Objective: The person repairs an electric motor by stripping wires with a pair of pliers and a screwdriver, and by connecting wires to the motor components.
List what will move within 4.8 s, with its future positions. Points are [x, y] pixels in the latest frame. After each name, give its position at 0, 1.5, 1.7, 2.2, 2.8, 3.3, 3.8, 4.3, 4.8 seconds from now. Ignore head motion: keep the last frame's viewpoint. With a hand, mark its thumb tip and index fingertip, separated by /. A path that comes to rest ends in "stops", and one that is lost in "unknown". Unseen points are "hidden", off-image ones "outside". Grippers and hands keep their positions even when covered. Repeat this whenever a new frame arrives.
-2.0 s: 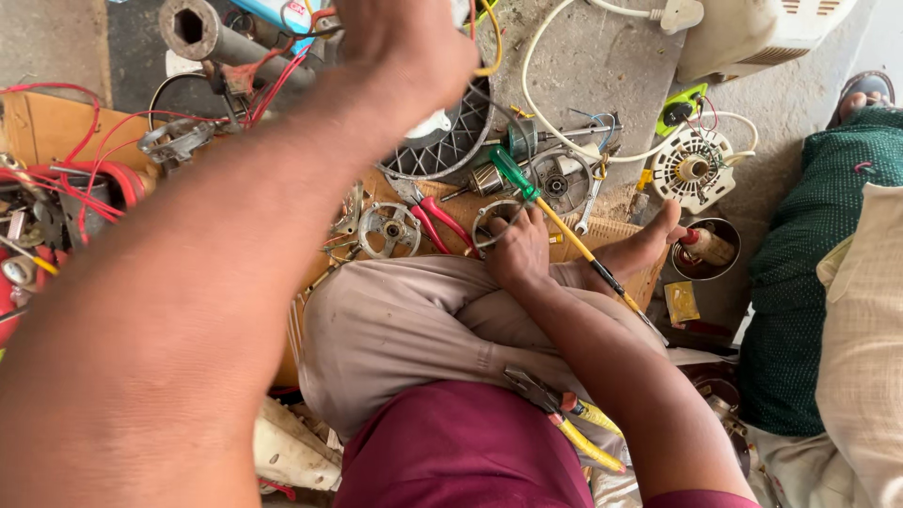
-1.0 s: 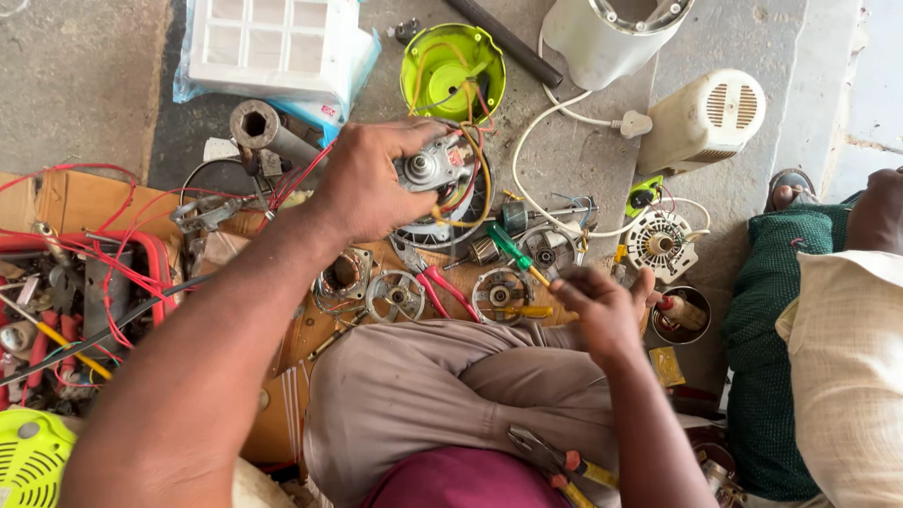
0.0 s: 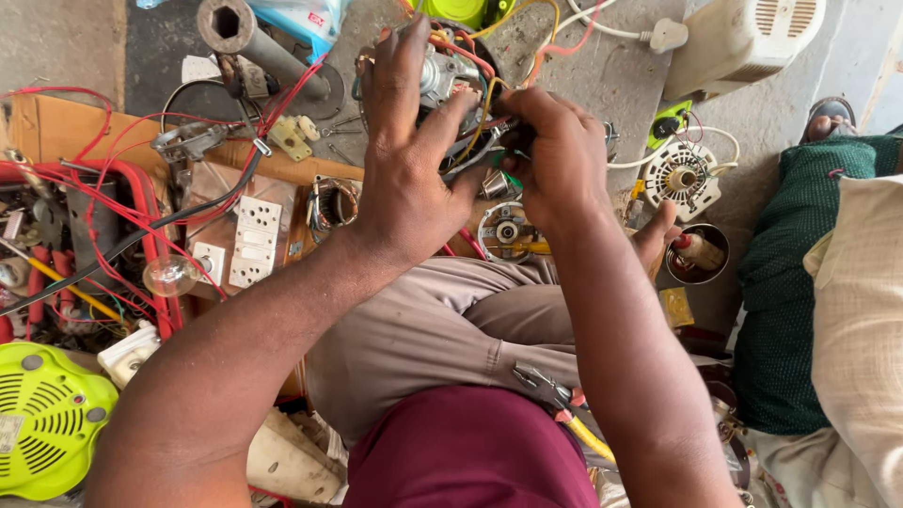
electric motor with colored wires: [440, 87] [423, 88] [422, 86] [419, 93] [417, 89] [413, 88] [423, 84] [419, 88] [416, 86]
left hand: [475, 159]/[472, 111] [471, 126]/[459, 71] [470, 125]/[460, 72] [472, 126]/[461, 75] [467, 124]/[464, 72] [459, 118]/[455, 75] stops
right hand: [521, 98]/[510, 107] [500, 129]/[504, 107] [500, 121]/[504, 105] [498, 130]/[501, 111] [495, 124]/[494, 111] [498, 131]/[500, 115] [495, 124]/[499, 111] [493, 125]/[495, 112] [488, 122]/[487, 111]

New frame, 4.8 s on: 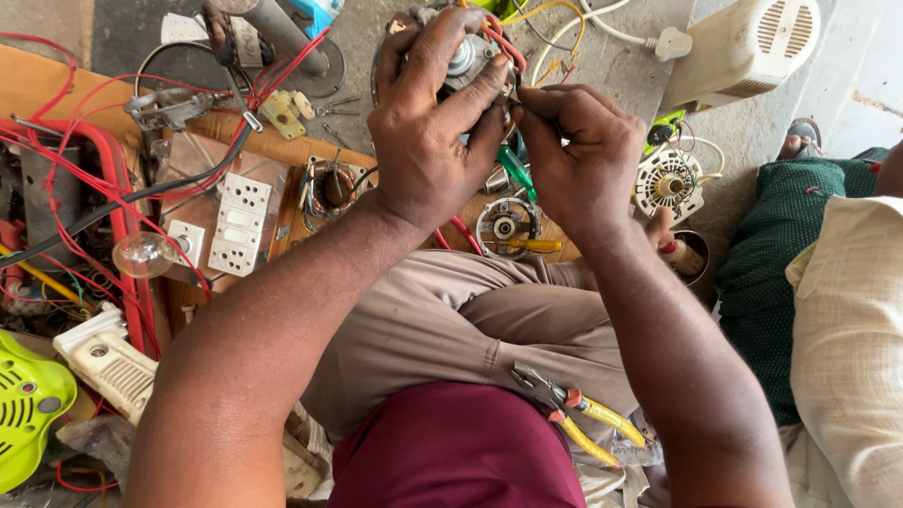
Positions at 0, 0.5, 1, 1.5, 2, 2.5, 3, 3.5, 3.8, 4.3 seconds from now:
electric motor with colored wires: [459, 65] [464, 69] [458, 77] [458, 78] [454, 76] [458, 73] [453, 70] [457, 69] [452, 75] [451, 84]
left hand: [495, 105]/[507, 61] [498, 107]/[512, 61] [497, 115]/[509, 72] [499, 118]/[509, 73] [492, 115]/[504, 70] [496, 130]/[508, 80] [491, 121]/[501, 75] [487, 123]/[497, 74] [487, 121]/[492, 74] [487, 117]/[490, 71]
right hand: [522, 112]/[524, 101] [522, 122]/[527, 95] [524, 114]/[530, 101] [528, 120]/[532, 108] [540, 123]/[538, 100] [537, 118]/[543, 99] [521, 112]/[530, 99] [542, 132]/[547, 92] [546, 115]/[541, 92] [533, 107]/[536, 90]

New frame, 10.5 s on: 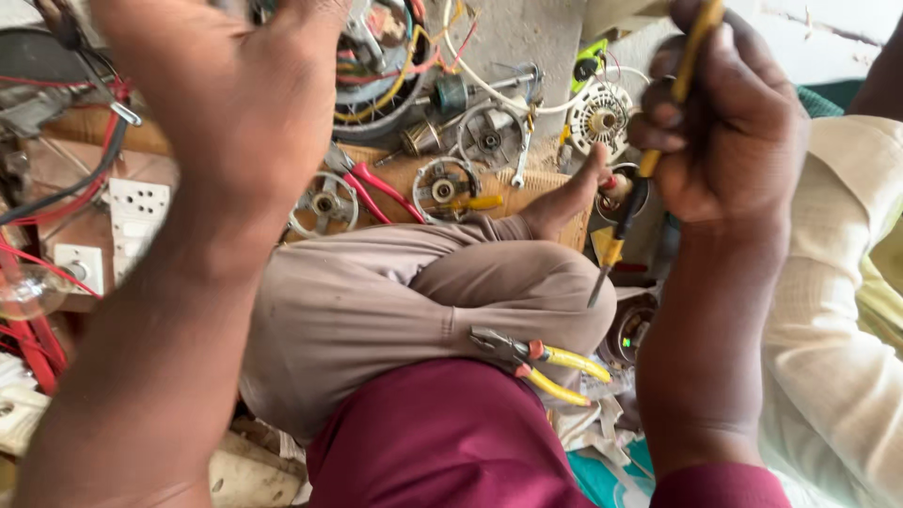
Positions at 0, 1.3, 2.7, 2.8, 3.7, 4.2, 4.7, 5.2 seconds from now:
electric motor with colored wires: [370, 35] [370, 35] [357, 54] [352, 55] [353, 58] [354, 58] [352, 61] [351, 32]
long green-handled screwdriver with yellow shaft: [660, 130] [551, 315] [516, 194] [512, 188] [516, 208] [531, 198] [532, 183] [517, 235]
left hand: outside [534, 261]/[545, 247] [409, 116]/[396, 20] [412, 122]/[397, 19] [395, 98]/[394, 31] [392, 95]/[392, 34] [390, 96]/[391, 33] [390, 96]/[393, 11]
right hand: [729, 42]/[698, 32] [623, 370]/[587, 331] [493, 162]/[472, 138] [487, 154]/[469, 136] [502, 161]/[473, 143] [498, 166]/[475, 137] [498, 175]/[480, 138] [466, 171]/[446, 141]

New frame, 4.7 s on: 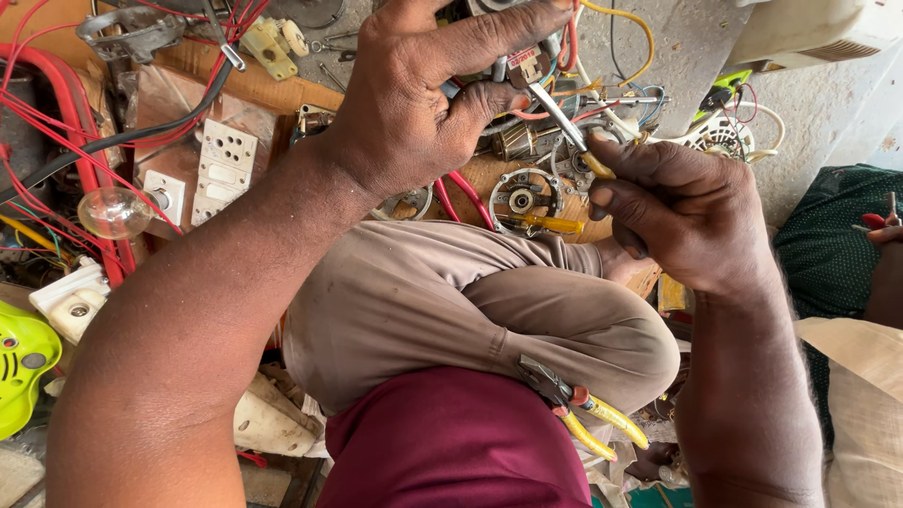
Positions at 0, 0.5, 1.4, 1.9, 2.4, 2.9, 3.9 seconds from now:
electric motor with colored wires: [499, 48] [498, 7] outside outside [514, 10] [505, 14] [510, 32]
long green-handled screwdriver with yellow shaft: [642, 212] hidden hidden hidden [735, 315] [644, 243] [574, 218]
left hand: [519, 89]/[555, 24] [515, 86]/outside [517, 71]/outside [522, 79]/outside [520, 89]/outside [507, 76]/outside [528, 90]/[567, 0]
right hand: [606, 195]/[597, 149] [573, 185]/[557, 144] [583, 132]/[549, 99] [596, 186]/[571, 151] [579, 204]/[574, 182] [607, 166]/[617, 147] [576, 189]/[573, 176]

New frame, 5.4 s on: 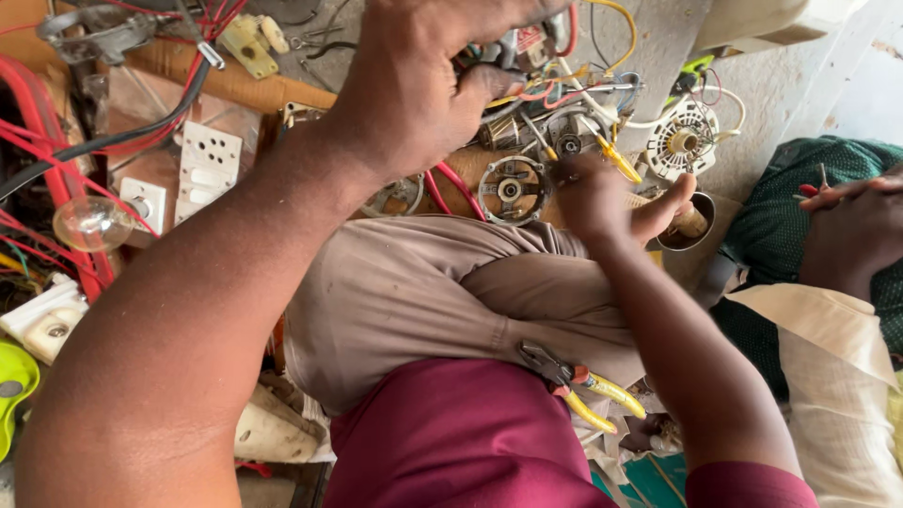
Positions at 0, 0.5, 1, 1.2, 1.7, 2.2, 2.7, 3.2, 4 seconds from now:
small carbon brush with spring: hidden hidden [547, 201] [572, 154] [561, 52] [560, 54] [551, 47] [559, 52] [563, 49]
left hand: [513, 75]/[556, 6] [519, 82]/[564, 0] [507, 81]/outside [521, 57]/outside [527, 63]/[530, 6] [523, 65]/[530, 15] [524, 66]/[529, 18] [528, 68]/[533, 15] [523, 55]/outside
right hand: [560, 176]/[554, 170] [509, 210]/[493, 200] [528, 202]/[528, 190] [571, 160]/[573, 138] [564, 80]/[581, 62] [562, 79]/[578, 64] [550, 66]/[564, 42] [580, 69]/[578, 56] [591, 66]/[589, 44]

